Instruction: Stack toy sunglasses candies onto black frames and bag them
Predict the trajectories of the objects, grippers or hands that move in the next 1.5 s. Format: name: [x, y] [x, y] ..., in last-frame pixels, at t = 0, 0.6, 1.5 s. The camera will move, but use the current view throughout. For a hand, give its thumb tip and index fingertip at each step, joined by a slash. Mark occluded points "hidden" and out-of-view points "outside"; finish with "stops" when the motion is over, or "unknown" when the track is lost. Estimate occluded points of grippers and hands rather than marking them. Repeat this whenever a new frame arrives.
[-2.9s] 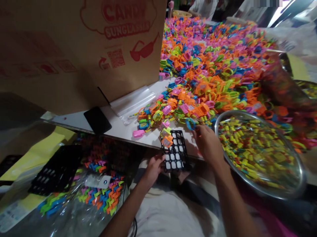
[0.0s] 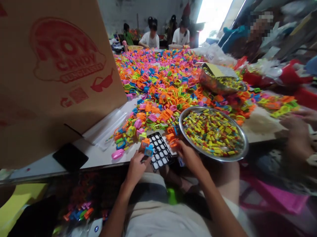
black plastic grid frame: [159, 151] [159, 143] [159, 141]
orange toy candy: [173, 142] [185, 149] [163, 153]
right hand: [178, 149]/[173, 142] [178, 149]/[177, 142] [158, 155]/[156, 158]

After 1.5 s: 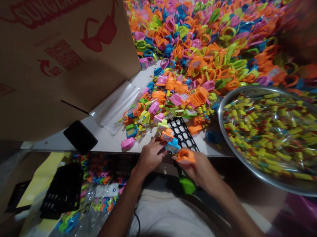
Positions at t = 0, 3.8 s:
black plastic grid frame: [181, 138] [184, 144]
orange toy candy: [186, 157] [175, 152]
blue toy candy: [212, 137] [201, 178]
left hand: [164, 148]/[168, 149] [141, 155]/[140, 158]
right hand: [177, 158]/[174, 161] [178, 171]/[180, 163]

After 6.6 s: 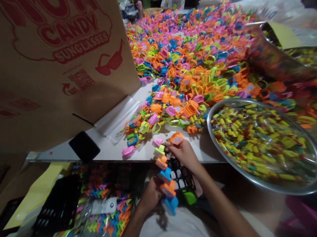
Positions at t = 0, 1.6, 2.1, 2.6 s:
black plastic grid frame: hidden [150, 188] [164, 180] [160, 176]
blue toy candy: hidden [137, 197] [151, 188] [150, 188]
orange toy candy: hidden [139, 214] [153, 203] [154, 203]
blue toy candy: hidden [142, 233] [157, 222] [158, 221]
orange toy candy: [176, 139] [141, 157] [150, 152] [148, 152]
pink toy candy: [128, 151] [147, 142] [161, 158] [152, 160]
right hand: [165, 143]/[166, 146] [139, 150]/[143, 153] [152, 161]/[157, 166] [154, 167]/[152, 166]

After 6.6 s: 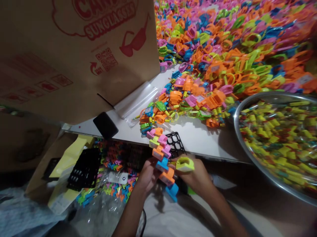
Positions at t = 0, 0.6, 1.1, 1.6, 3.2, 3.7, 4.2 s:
black plastic grid frame: [173, 153] [177, 150] [167, 169] [167, 163] [171, 151] [170, 148] [171, 148]
blue toy candy: [163, 165] [167, 166] [152, 168] [151, 167] [157, 155] [156, 155] [157, 157]
orange toy candy: [167, 176] [171, 179] [152, 181] [151, 180] [159, 167] [159, 166] [160, 168]
blue toy candy: [172, 192] [176, 193] [152, 195] [151, 192] [162, 179] [162, 178] [164, 182]
orange toy candy: [158, 132] [160, 134] [158, 135] [155, 135] [155, 125] [154, 125] [154, 127]
pink toy candy: [162, 140] [165, 142] [159, 144] [158, 144] [159, 133] stops
pink toy candy: [166, 151] [170, 153] [160, 156] [159, 155] [161, 142] stops
yellow-green toy candy: [185, 164] [176, 166] [161, 169] [158, 168] [164, 153] stops
blue toy candy: [146, 130] [146, 130] [146, 130] [182, 137] [190, 158] [176, 163] [168, 166]
left hand: [163, 162]/[160, 160] [166, 160]/[164, 160] [151, 166]/[151, 160] [148, 155]/[152, 158] [156, 160]/[160, 159] [159, 160]/[163, 157] [161, 165]/[159, 168]
right hand: [171, 165]/[172, 165] [174, 171]/[171, 169] [162, 131]/[157, 128] [176, 140]/[178, 138] [173, 164]/[177, 164] [167, 166]/[168, 169] [169, 171]/[164, 168]

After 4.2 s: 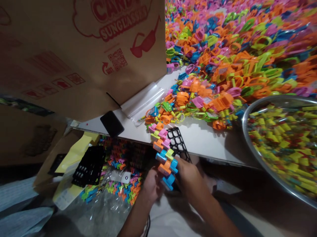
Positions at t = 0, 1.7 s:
orange toy candy: [150, 120] [180, 172]
right hand: [174, 172]/[169, 168] [175, 171]/[178, 175]

